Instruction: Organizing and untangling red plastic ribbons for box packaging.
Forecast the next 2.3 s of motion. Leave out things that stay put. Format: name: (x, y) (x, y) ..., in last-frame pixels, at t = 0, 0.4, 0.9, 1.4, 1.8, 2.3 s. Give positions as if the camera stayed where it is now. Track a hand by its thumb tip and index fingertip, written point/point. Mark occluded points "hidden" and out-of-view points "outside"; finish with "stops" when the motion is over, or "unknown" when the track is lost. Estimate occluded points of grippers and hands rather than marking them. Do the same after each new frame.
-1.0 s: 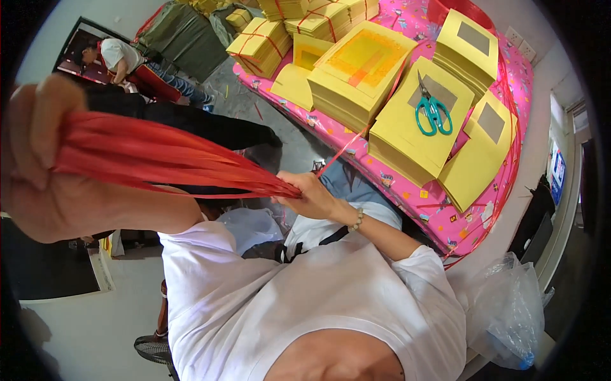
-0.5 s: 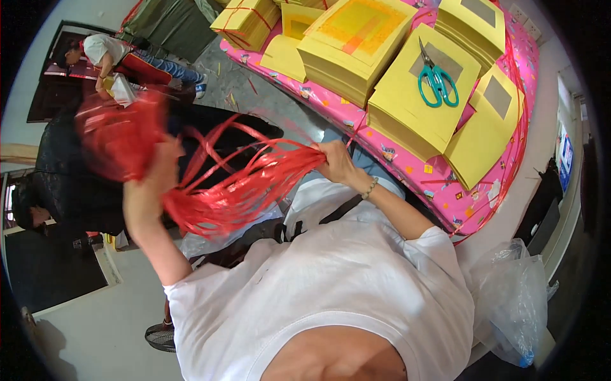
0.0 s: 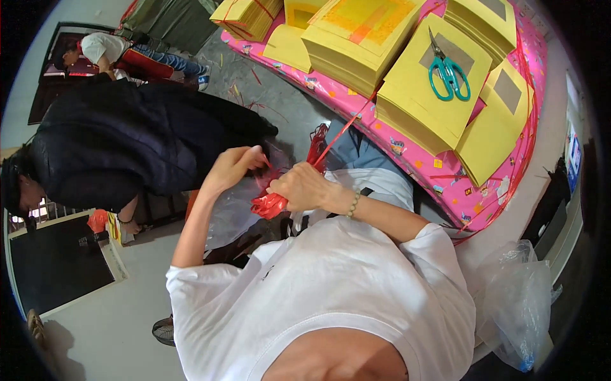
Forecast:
bundle of red plastic ribbons: (282, 188) (302, 186) (296, 170) (280, 134) (292, 154) (293, 137)
left hand: (262, 154)/(263, 156) (328, 172)/(334, 178) (302, 114)/(307, 114) (283, 131)/(288, 128) (293, 187)/(291, 180) (283, 216)/(284, 207)
right hand: (280, 197)/(282, 191) (285, 218)/(286, 213) (284, 234)/(282, 226) (297, 132)/(299, 138) (287, 96)/(280, 104) (274, 74)/(290, 101)

